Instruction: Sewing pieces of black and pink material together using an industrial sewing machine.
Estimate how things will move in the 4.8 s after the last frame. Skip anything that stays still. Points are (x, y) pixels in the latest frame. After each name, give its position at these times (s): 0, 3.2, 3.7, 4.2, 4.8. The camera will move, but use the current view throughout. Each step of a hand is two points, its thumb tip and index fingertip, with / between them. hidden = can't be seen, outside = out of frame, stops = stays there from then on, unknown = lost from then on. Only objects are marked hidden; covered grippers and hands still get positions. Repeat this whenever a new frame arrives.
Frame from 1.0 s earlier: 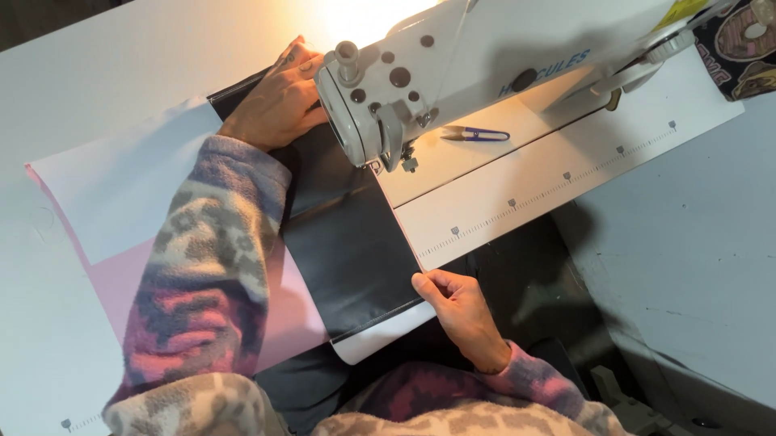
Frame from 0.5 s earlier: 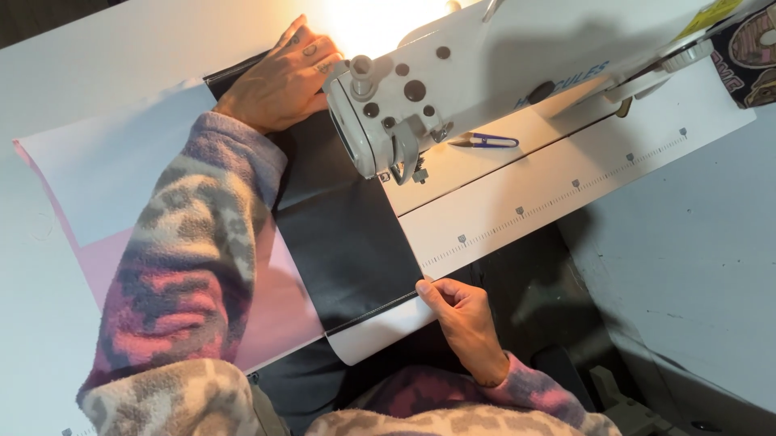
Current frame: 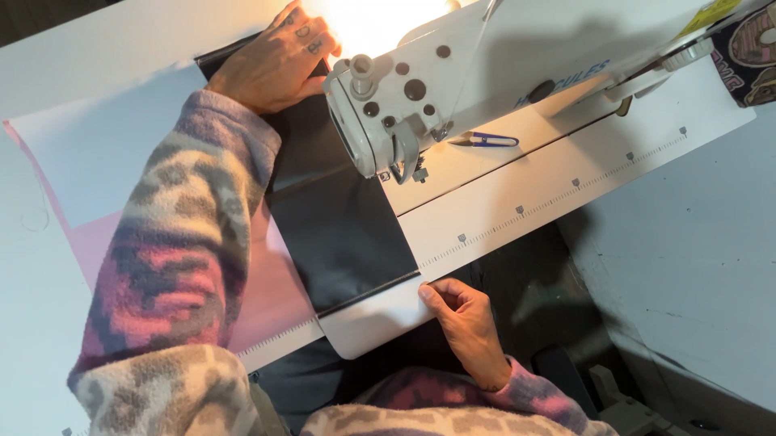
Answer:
black, pink and white sewn material: (297, 196) (297, 163) (290, 153) (286, 144) (277, 140)
right hand: (425, 291)/(417, 297) (430, 313)/(425, 314) (430, 312)/(425, 314) (421, 316)/(416, 316) (424, 311)/(418, 315)

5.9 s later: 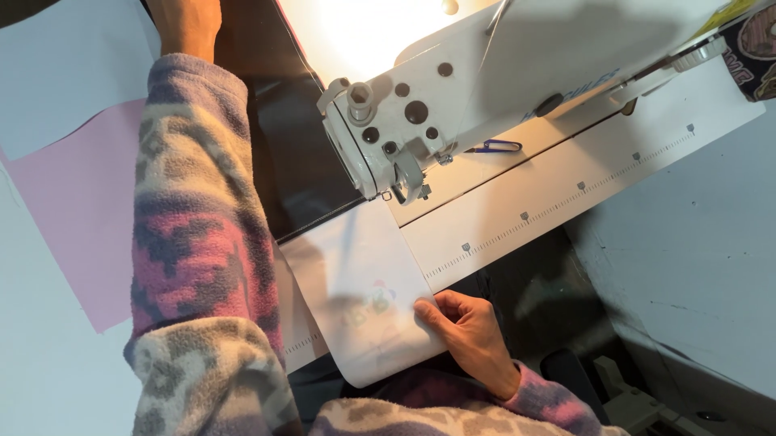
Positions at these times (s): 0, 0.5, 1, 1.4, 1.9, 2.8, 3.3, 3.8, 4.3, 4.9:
black, pink and white sewn material: (261, 111) (257, 109) (246, 116) (247, 156) (242, 158) (236, 171) (222, 167) (218, 164) (222, 164) (225, 167)
right hand: (421, 308)/(418, 313) (420, 307)/(421, 318) (426, 309)/(423, 318) (432, 270)/(431, 264) (413, 251)/(410, 238) (425, 243)/(416, 238) (391, 230)/(385, 226) (376, 208)/(380, 199) (370, 206)/(366, 204) (364, 205)/(379, 229)

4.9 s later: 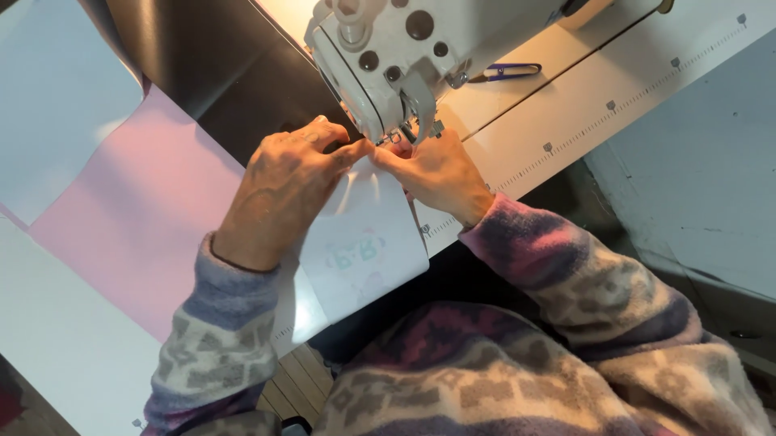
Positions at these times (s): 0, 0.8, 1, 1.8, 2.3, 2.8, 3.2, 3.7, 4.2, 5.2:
black, pink and white sewn material: (212, 119) (208, 122) (206, 123) (199, 122) (198, 115) (198, 118) (201, 119) (199, 121) (190, 119) (199, 125)
left hand: (345, 166)/(369, 145) (334, 167)/(359, 142) (334, 171)/(358, 144) (268, 188)/(282, 160) (266, 167)/(273, 152) (287, 169)/(295, 149) (287, 170)/(299, 151) (309, 177)/(329, 149) (359, 166)/(352, 148) (360, 181)/(360, 147)
right hand: (377, 153)/(396, 179) (386, 171)/(382, 149) (390, 169)/(383, 151) (388, 166)/(385, 158) (386, 164)/(396, 144) (385, 166)/(388, 151) (384, 167)/(383, 153) (383, 168)/(382, 151) (384, 171)/(386, 144) (393, 190)/(400, 167)

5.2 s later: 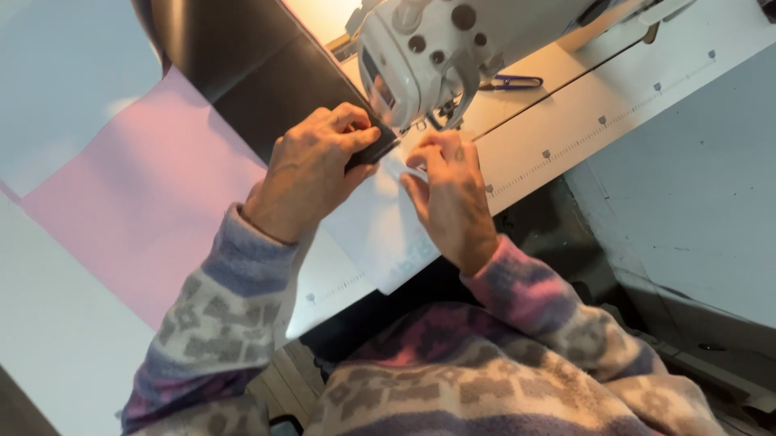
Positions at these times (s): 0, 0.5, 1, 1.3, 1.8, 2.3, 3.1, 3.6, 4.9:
black, pink and white sewn material: (226, 103) (225, 100) (243, 83) (247, 89) (247, 97) (236, 100) (230, 96) (230, 121) (231, 117)
left hand: (375, 170)/(378, 137) (379, 152)/(377, 134) (379, 117)/(386, 121) (379, 147)/(389, 128) (368, 139)/(387, 125) (375, 151)/(388, 138) (302, 159)/(313, 146) (310, 193)/(316, 175) (290, 173)/(318, 146)
right hand: (405, 181)/(413, 159) (422, 192)/(412, 178) (382, 193)/(348, 180) (373, 184)/(347, 168) (390, 207)/(397, 178) (417, 150)/(409, 137) (417, 146)/(420, 143) (412, 162)/(404, 149) (407, 157)/(393, 140)

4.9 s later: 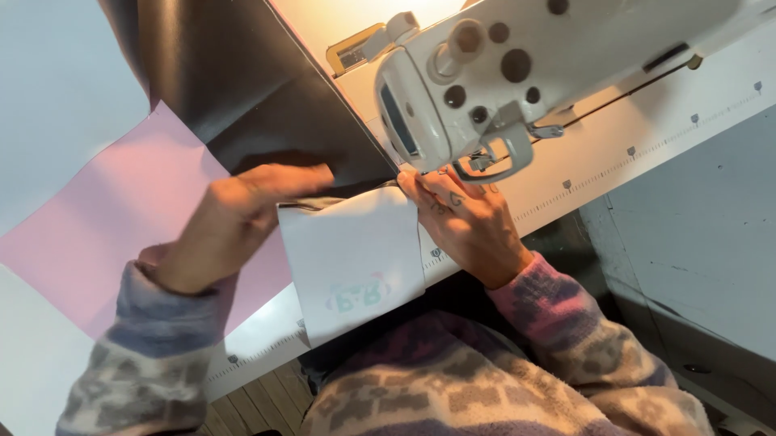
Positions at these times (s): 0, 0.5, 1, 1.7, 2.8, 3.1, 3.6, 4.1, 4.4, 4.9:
black, pink and white sewn material: (218, 143) (222, 162) (211, 166) (213, 160) (219, 154) (215, 151) (216, 145) (203, 167) (193, 184) (180, 195)
left hand: (286, 205)/(320, 180) (252, 235)/(300, 266) (287, 215)/(306, 233) (332, 299)/(319, 255) (360, 220)/(388, 183) (366, 221)/(386, 180) (381, 225)/(389, 188) (385, 205)/(386, 172) (381, 200)/(379, 168) (378, 198)/(373, 165)
right hand: (418, 191)/(404, 174) (422, 210)/(406, 192) (415, 205)/(409, 201) (420, 216)/(401, 194) (428, 209)/(410, 191) (426, 213)/(406, 186) (426, 213)/(408, 186) (429, 195)/(417, 173) (422, 191)/(398, 169) (445, 193)/(425, 171)

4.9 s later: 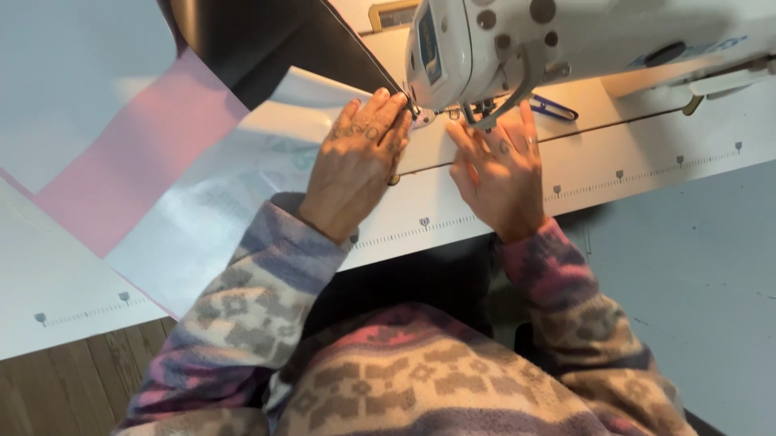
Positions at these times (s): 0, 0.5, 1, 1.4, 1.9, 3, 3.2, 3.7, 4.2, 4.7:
black, pink and white sewn material: (240, 87) (242, 85) (240, 84) (251, 84) (254, 76) stops
left hand: (403, 140)/(405, 112) (404, 135)/(402, 105) (400, 131)/(400, 103) (405, 129)/(403, 103) (407, 125)/(406, 100) stops
right hand: (460, 150)/(449, 121) (468, 152)/(457, 127) (494, 133)/(493, 107) (535, 115)/(538, 87) (534, 116)/(538, 93) (538, 115)/(543, 94) (537, 115)/(543, 94) (537, 116)/(542, 95) (536, 117)/(541, 96) (538, 112)/(545, 91)

